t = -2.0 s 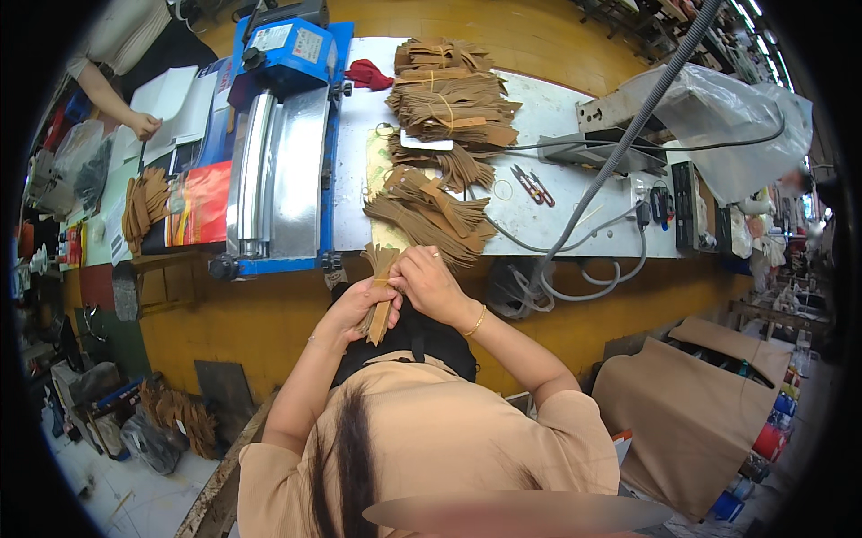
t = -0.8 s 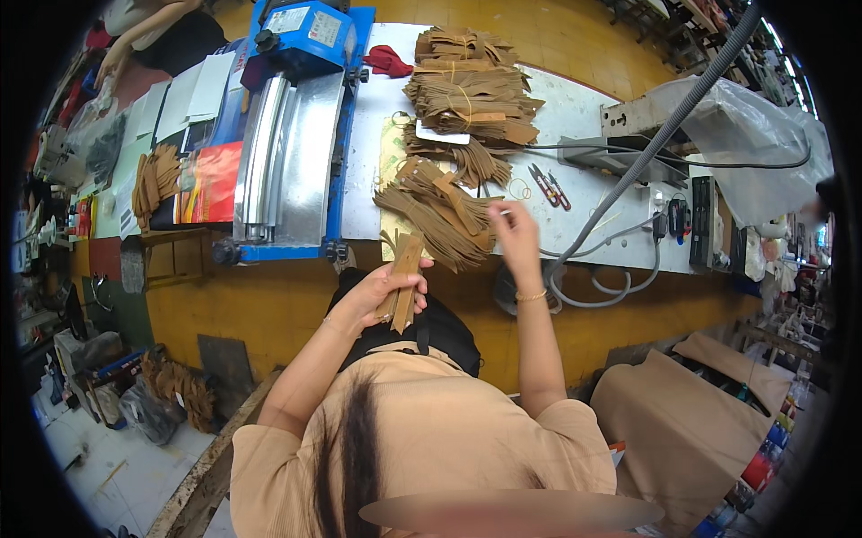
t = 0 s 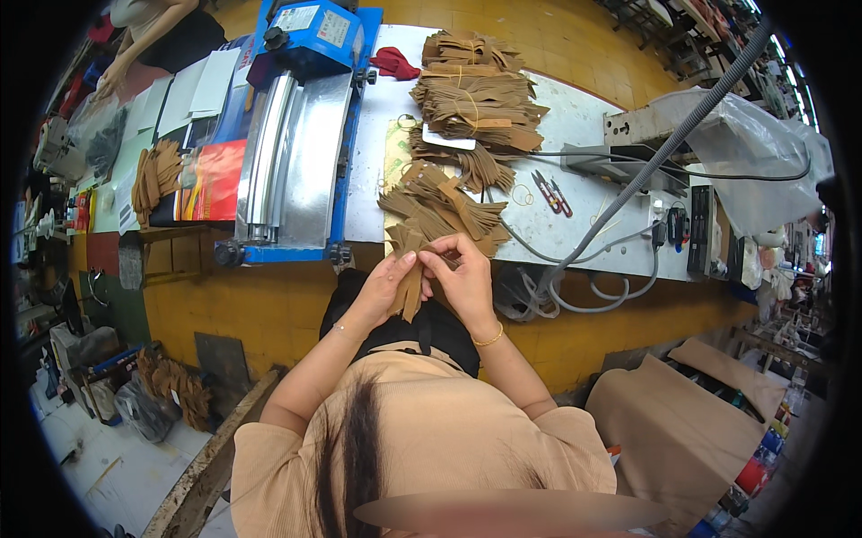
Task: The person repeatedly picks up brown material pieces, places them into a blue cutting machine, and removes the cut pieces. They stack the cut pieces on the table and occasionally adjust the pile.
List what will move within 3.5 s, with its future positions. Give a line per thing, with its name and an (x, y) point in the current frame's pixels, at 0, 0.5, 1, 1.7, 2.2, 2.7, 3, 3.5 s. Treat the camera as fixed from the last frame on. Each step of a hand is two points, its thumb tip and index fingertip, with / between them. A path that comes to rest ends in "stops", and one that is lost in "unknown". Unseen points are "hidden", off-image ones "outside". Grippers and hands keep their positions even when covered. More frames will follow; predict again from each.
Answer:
bunch of brown leather strips: (408, 272) (406, 270) (416, 275) (423, 260) (427, 214) (428, 206) stops
left hand: (409, 251)/(425, 261) (398, 244)/(420, 244) (401, 242)/(436, 250) (411, 246)/(434, 237) (402, 211)/(411, 211) (406, 217)/(403, 211) (409, 231)/(400, 222) (334, 334)/(361, 307)
right hand: (424, 258)/(435, 250) (443, 278)/(454, 273) (430, 253)/(435, 252) (415, 271)/(428, 255) (424, 221)/(435, 213) (437, 224)/(451, 211) (430, 224)/(442, 215) (436, 220)/(444, 218)

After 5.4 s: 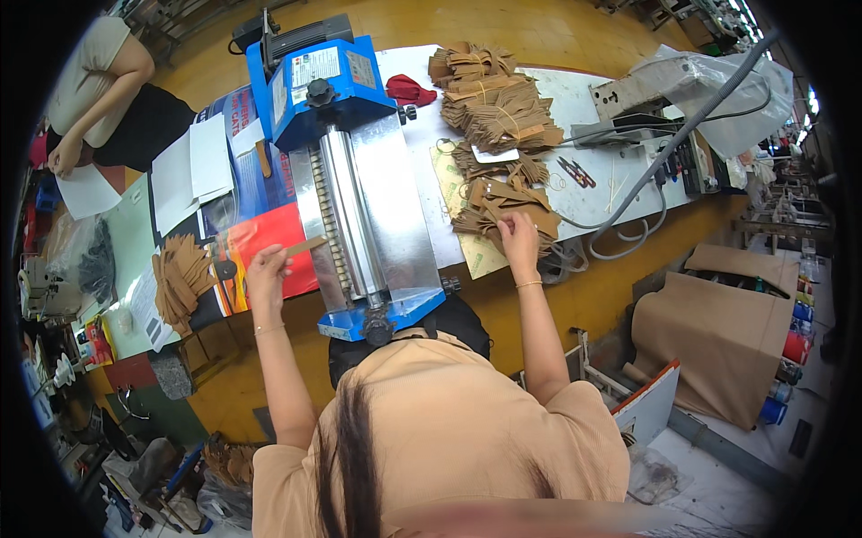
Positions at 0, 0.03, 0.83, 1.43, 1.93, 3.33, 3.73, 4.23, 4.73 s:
brown leather strip: (299, 247) (292, 247) (270, 252) (270, 252) (270, 252) (270, 252) (270, 252) (270, 252) hidden
brown leather strip: hidden hidden (445, 211) (380, 228) (320, 247) (264, 249) (264, 249) (264, 249) hidden
brown leather strip: hidden hidden hidden hidden hidden hidden (385, 226) (358, 231) (312, 244)
left hand: (284, 250)/(280, 244) (276, 250)/(272, 245) (282, 248)/(283, 242) (329, 225)/(342, 236) (303, 247)/(302, 242) (243, 260)/(232, 260) (326, 237)/(330, 236) (320, 222)/(334, 235) (294, 247)/(292, 241)
right hand: (498, 222)/(502, 218) (501, 223)/(506, 218) (456, 215)/(451, 210) (390, 226)/(393, 220) (492, 215)/(496, 213) (494, 215)/(493, 208) (391, 224)/(396, 220) (402, 219)/(403, 216) (506, 225)/(510, 222)

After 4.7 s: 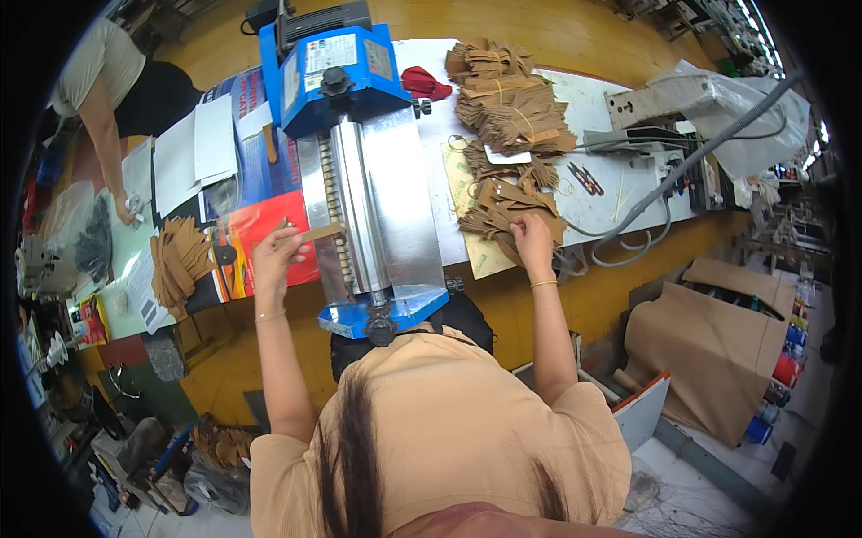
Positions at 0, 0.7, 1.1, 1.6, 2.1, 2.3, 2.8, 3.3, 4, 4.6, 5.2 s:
brown leather strip: (315, 234) (273, 229) (273, 233) hidden hidden hidden hidden hidden hidden hidden hidden
brown leather strip: hidden hidden (505, 201) (387, 220) (336, 233) (322, 234) (265, 221) (274, 233) hidden hidden hidden
brown leather strip: hidden hidden hidden hidden hidden hidden hidden hidden (385, 220) (322, 235) (260, 226)
left hand: (297, 236)/(296, 230) (259, 235)/(258, 232) (258, 245)/(257, 243) (313, 230)/(316, 230) (325, 222)/(332, 236) (312, 234)/(315, 233) (249, 231)/(249, 226) (260, 241)/(258, 240) (334, 224)/(338, 232) (314, 236)/(316, 234) (247, 233)/(247, 232)
right hand: (512, 227)/(516, 224) (516, 234)/(524, 231) (506, 207)/(505, 197) (391, 217)/(394, 215) (486, 213)/(488, 211) (520, 227)/(524, 226) (519, 227)/(525, 224) (510, 209)/(509, 202) (393, 219)/(398, 214) (514, 224)/(516, 221) (508, 235)/(513, 228)

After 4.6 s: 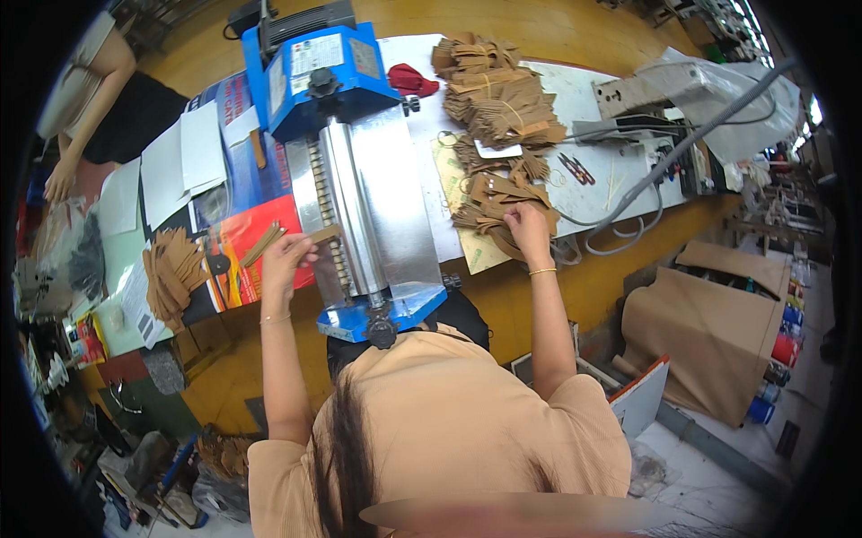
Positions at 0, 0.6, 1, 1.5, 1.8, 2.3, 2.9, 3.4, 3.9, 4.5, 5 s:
brown leather strip: (315, 238) (252, 232) (256, 237) (262, 240) (264, 241) hidden hidden hidden hidden hidden hidden
brown leather strip: hidden hidden hidden hidden hidden hidden hidden (526, 209) (441, 207) (376, 221) (332, 232)
left hand: (307, 239)/(309, 238) (239, 241)/(239, 239) (242, 244)/(241, 242) (245, 249)/(244, 250) (248, 250)/(247, 250) (252, 247)/(241, 248) (253, 245)/(236, 234) (292, 224)/(283, 216) (328, 231)/(328, 225) (330, 226)/(340, 230) (327, 233)/(326, 231)
right hand: (507, 217)/(510, 214) (502, 228)/(507, 221) (511, 218)/(514, 216) (509, 219)/(514, 210) (508, 217)/(512, 213) (506, 217)/(511, 215) (505, 218)/(508, 215) (524, 212)/(526, 211) (439, 206)/(438, 204) (384, 218)/(386, 213) (447, 202)/(448, 199)

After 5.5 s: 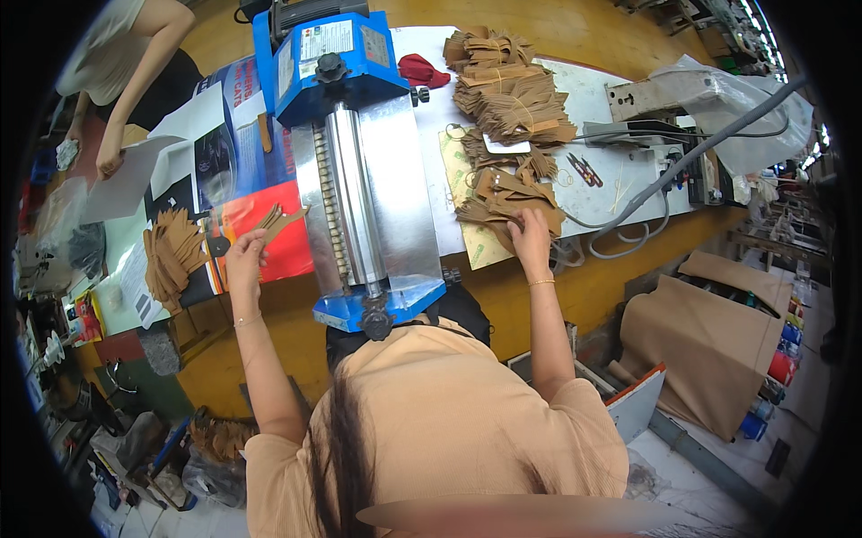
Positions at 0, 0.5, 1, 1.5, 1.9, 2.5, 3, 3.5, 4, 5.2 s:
brown leather strip: (282, 225) (260, 220) hidden hidden hidden hidden hidden hidden hidden hidden
brown leather strip: hidden hidden hidden (441, 201) (382, 211) (327, 224) (276, 218) (262, 221) hidden hidden
brown leather strip: hidden hidden hidden hidden hidden hidden hidden hidden (400, 210) (275, 214)
left hand: (261, 239)/(266, 231) (245, 229)/(247, 222) (242, 233)/(236, 226) (309, 223)/(309, 216) (335, 215)/(339, 218) (320, 226)/(321, 223) (257, 231)/(257, 224) (246, 229)/(246, 225) (264, 230)/(253, 225) (258, 226)/(260, 225)
right hand: (513, 225)/(518, 218) (512, 224)/(513, 218) (521, 220)/(524, 217) (451, 201)/(451, 201) (387, 209)/(393, 205) (491, 200)/(493, 199) (509, 221)/(517, 214) (511, 208)/(513, 202) (407, 205)/(411, 202) (515, 218)/(518, 209)

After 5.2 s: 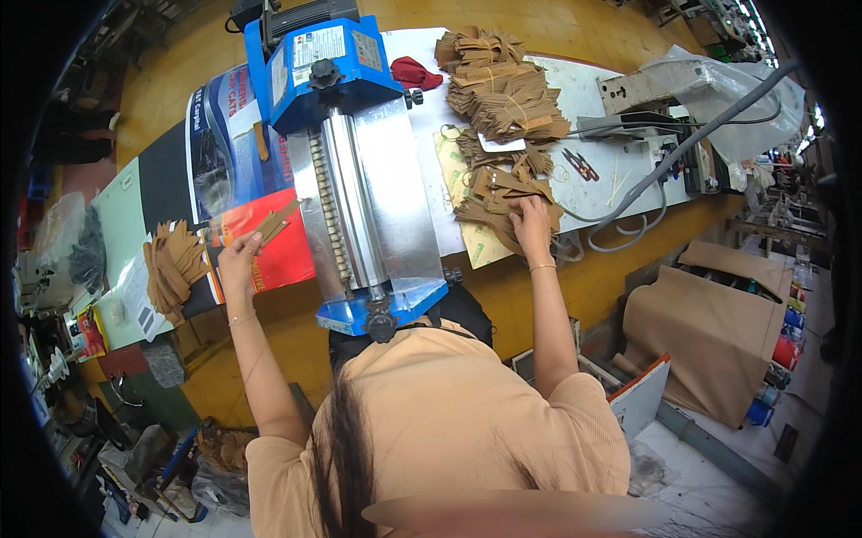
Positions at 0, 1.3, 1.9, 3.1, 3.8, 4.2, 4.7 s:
brown leather strip: hidden (393, 212) (349, 218) (262, 228) hidden hidden hidden
brown leather strip: hidden hidden hidden hidden (392, 216) (374, 217) (321, 230)
left hand: (258, 235)/(260, 233) (292, 229)/(288, 222) (323, 208)/(335, 222) (244, 237)/(244, 234) (316, 228)/(315, 226) (328, 213)/(338, 229) (308, 237)/(310, 231)
right hand: (513, 215)/(516, 207) (403, 207)/(407, 204) (414, 201)/(415, 197) (521, 208)/(521, 201) (400, 209)/(403, 206) (396, 208)/(399, 204) (511, 199)/(513, 196)

